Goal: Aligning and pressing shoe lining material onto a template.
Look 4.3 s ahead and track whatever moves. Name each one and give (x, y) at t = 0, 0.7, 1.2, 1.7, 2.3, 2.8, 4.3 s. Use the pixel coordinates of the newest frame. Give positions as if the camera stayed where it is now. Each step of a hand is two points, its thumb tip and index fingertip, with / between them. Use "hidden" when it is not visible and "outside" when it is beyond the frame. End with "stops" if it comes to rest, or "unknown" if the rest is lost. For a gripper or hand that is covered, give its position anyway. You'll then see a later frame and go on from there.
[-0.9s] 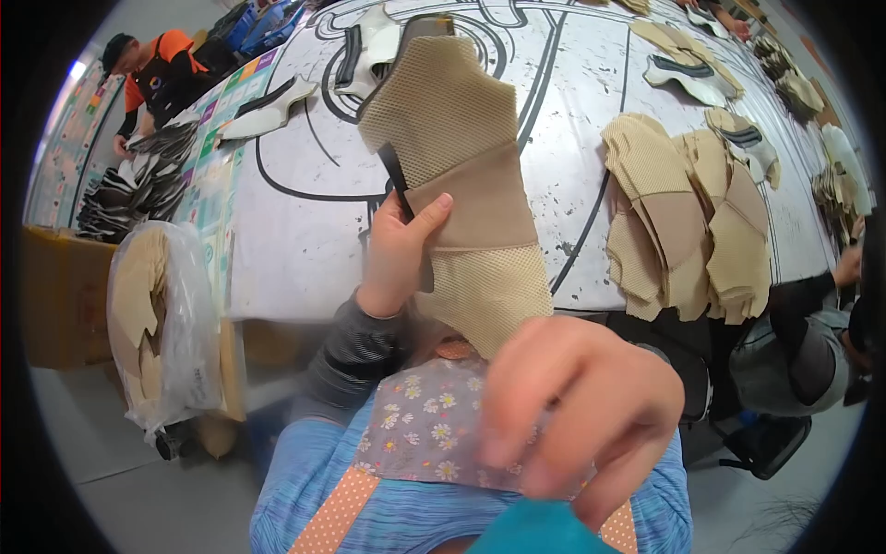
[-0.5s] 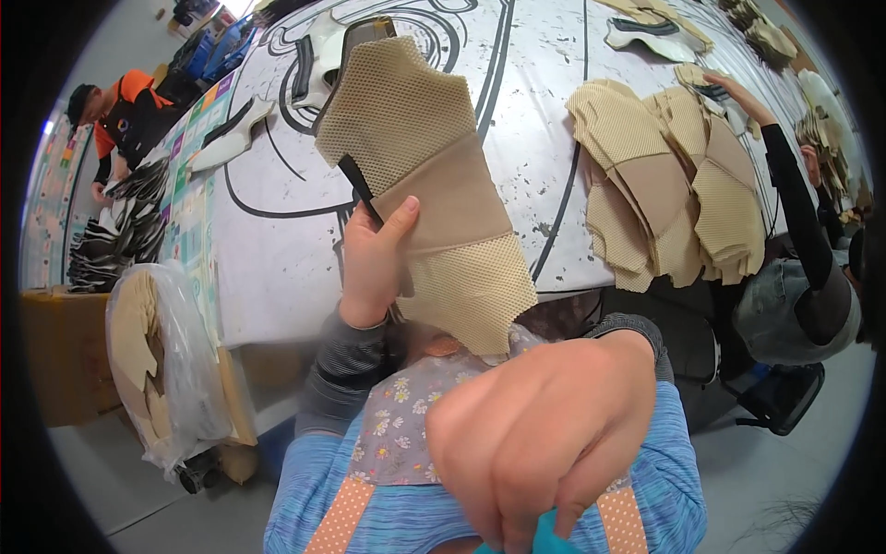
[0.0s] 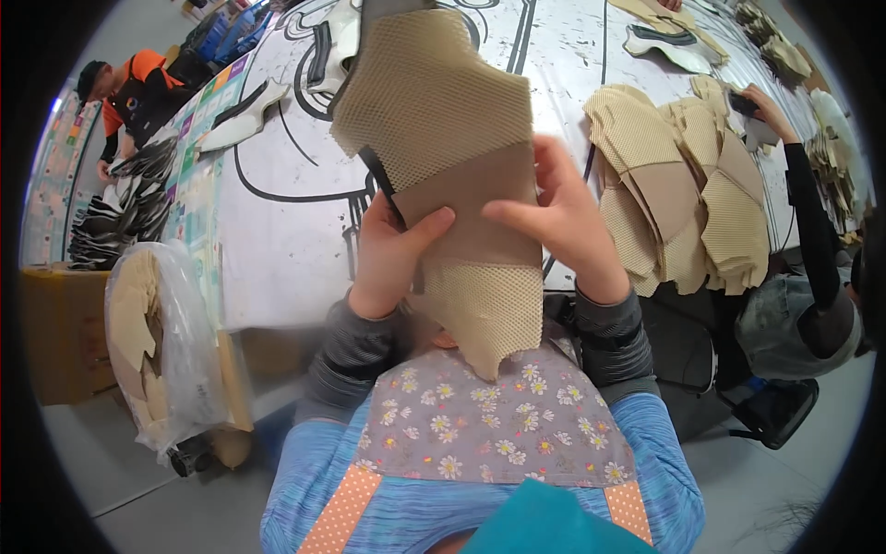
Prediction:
beige mesh shoe lining with black-edged backing piece: (464, 202) (485, 227) (511, 210) (478, 192) (367, 148) (318, 158) (433, 276)
left hand: (439, 207)/(427, 179) (472, 203)/(462, 166) (479, 203)/(476, 174) (441, 186)/(452, 171) (365, 200)/(355, 172) (327, 199)/(328, 176) (476, 207)/(481, 188)
right hand: (496, 190)/(514, 156) (523, 152)/(512, 146) (570, 121)/(544, 117) (517, 156)/(496, 167) (430, 221)/(446, 184) (456, 225)/(451, 182) (515, 238)/(509, 213)

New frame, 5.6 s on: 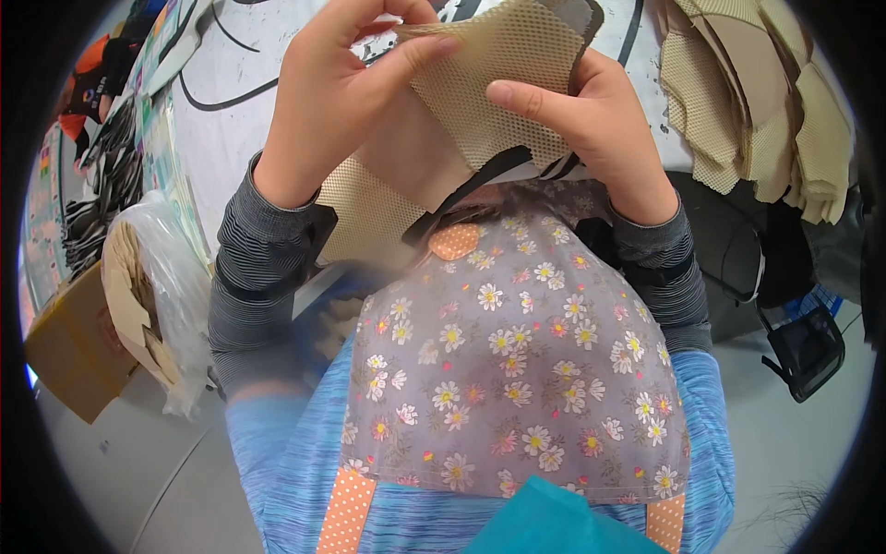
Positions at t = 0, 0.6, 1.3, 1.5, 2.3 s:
beige mesh shoe lining with black-edged backing piece: (415, 150) (409, 160) (417, 166) (422, 171) (185, 261)
left hand: (444, 40)/(429, 26) (440, 22)/(426, 26) (462, 32)/outside (485, 49)/outside (141, 336)/(131, 328)
right hand: (496, 87)/(489, 65) (493, 92)/(483, 62) (498, 103)/(484, 80) (500, 104)/(479, 78) outside/(520, 14)

